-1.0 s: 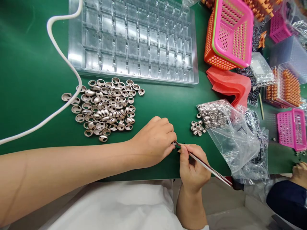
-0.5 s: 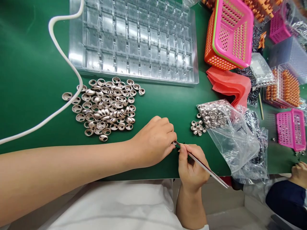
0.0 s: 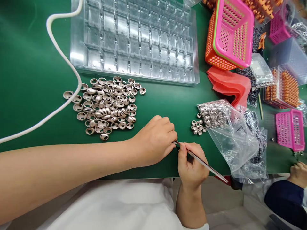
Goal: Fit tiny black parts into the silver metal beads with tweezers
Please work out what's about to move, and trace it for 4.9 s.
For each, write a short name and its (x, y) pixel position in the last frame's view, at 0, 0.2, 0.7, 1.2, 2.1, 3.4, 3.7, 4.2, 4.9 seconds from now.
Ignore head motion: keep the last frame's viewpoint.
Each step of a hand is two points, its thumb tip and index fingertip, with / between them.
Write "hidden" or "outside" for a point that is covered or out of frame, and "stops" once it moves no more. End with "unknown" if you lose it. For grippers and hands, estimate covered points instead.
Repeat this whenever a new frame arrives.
metal tweezers: (201, 162) (202, 159) (201, 154) (203, 153) (203, 156) (201, 154) (216, 155) (218, 151) (203, 151)
right hand: (181, 146)/(182, 146) (182, 145)/(182, 145) (182, 142)/(180, 143) (183, 143)/(184, 143) (181, 144)/(182, 144) (181, 144)/(182, 145) (209, 149)/(195, 146) (220, 150)/(224, 136) (229, 152)/(204, 161)

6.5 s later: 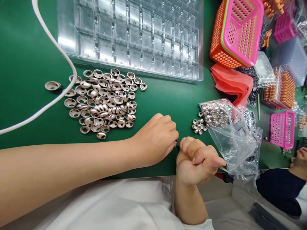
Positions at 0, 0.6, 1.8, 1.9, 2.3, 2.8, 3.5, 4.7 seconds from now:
metal tweezers: (202, 157) (203, 156) (206, 156) (205, 156) (205, 157) (205, 155) (233, 173) (206, 171)
silver metal bead: (176, 142) (177, 142) (176, 141) (176, 141) (176, 142) (177, 142) (186, 149) (190, 161)
left hand: (176, 141)/(173, 141) (175, 140)/(172, 142) (176, 141)/(173, 142) (176, 142)/(172, 142) (177, 141)/(173, 142) (176, 140)/(172, 143) (184, 150)/(185, 149) (188, 164)/(194, 164)
right hand: (224, 159)/(197, 164) (221, 156)/(197, 163) (228, 159)/(201, 164) (226, 158)/(201, 163) (222, 156)/(198, 163) (219, 147)/(197, 160) (236, 163)/(222, 166) (191, 162)/(188, 160)

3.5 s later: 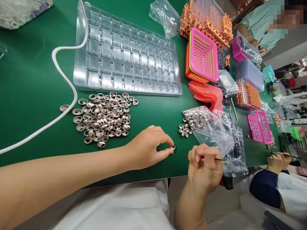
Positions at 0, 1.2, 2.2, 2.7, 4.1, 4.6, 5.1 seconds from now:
metal tweezers: (207, 160) (192, 165) (192, 166) (197, 161) (185, 146) (184, 147) (183, 148)
silver metal bead: (173, 148) (177, 158) (176, 158) (164, 140) (165, 144) stops
left hand: (172, 149)/(172, 149) (174, 159)/(179, 158) (176, 160)/(178, 160) (162, 140)/(164, 140) (164, 142)/(163, 145) stops
right hand: (208, 151)/(200, 157) (179, 160)/(177, 158) (179, 161)/(177, 161) (214, 158)/(195, 161) (197, 140)/(183, 154) (194, 141)/(180, 154) (189, 141)/(177, 154)

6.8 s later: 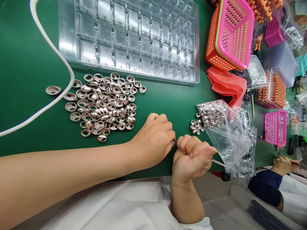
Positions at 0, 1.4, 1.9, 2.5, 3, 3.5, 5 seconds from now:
metal tweezers: (201, 154) (213, 172) (207, 178) (207, 178) (207, 177) (207, 176) (205, 155)
silver metal bead: (174, 141) (188, 155) (189, 162) (190, 161) (191, 159) (190, 160) hidden
left hand: (173, 140)/(171, 142) (186, 156)/(189, 156) (187, 164)/(191, 165) (190, 165)/(189, 165) (195, 162)/(189, 166) (196, 164)/(188, 168) (191, 136)/(201, 126)
right hand: (213, 149)/(193, 160) (196, 160)/(196, 153) (189, 165)/(191, 161) (189, 164)/(191, 162) (190, 163)/(191, 161) (189, 164)/(189, 162) (211, 155)/(211, 140)

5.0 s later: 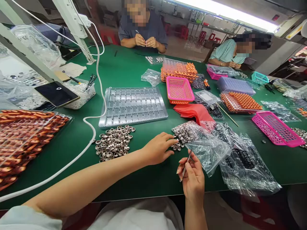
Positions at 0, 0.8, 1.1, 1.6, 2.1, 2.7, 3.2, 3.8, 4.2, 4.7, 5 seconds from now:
metal tweezers: (186, 165) (187, 167) (187, 166) (189, 165) (183, 165) (188, 172) (193, 169) (189, 171) (189, 170) (187, 169) (185, 168)
silver metal bead: hidden hidden (159, 151) (157, 162) (158, 164) stops
small bunch of silver beads: (176, 146) (161, 149) stops
left hand: (172, 152)/(177, 143) (157, 156)/(161, 145) (160, 153)/(162, 150) (158, 166)/(159, 162) (155, 169)/(160, 163) (156, 168)/(158, 163) (157, 166)/(159, 164) stops
right hand: (188, 162)/(189, 151) (188, 163)/(185, 155) (189, 162)/(186, 155) (191, 164)/(188, 157) (185, 164)/(184, 157) (185, 167)/(184, 155) (186, 167)/(183, 158) (179, 168)/(176, 163) (179, 169)/(180, 167) (177, 169)/(178, 166) (176, 168)/(177, 165)

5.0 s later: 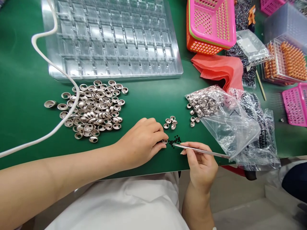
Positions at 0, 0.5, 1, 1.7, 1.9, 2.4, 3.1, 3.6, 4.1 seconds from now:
metal tweezers: (201, 151) (201, 151) (199, 151) (200, 152) (198, 153) (201, 156) (197, 157) stops
right hand: (188, 148)/(189, 145) (188, 148)/(189, 144) (185, 149)/(186, 145) (186, 149)/(187, 145) (184, 151)/(185, 146) (184, 152)/(186, 147) (183, 154)/(184, 150) stops

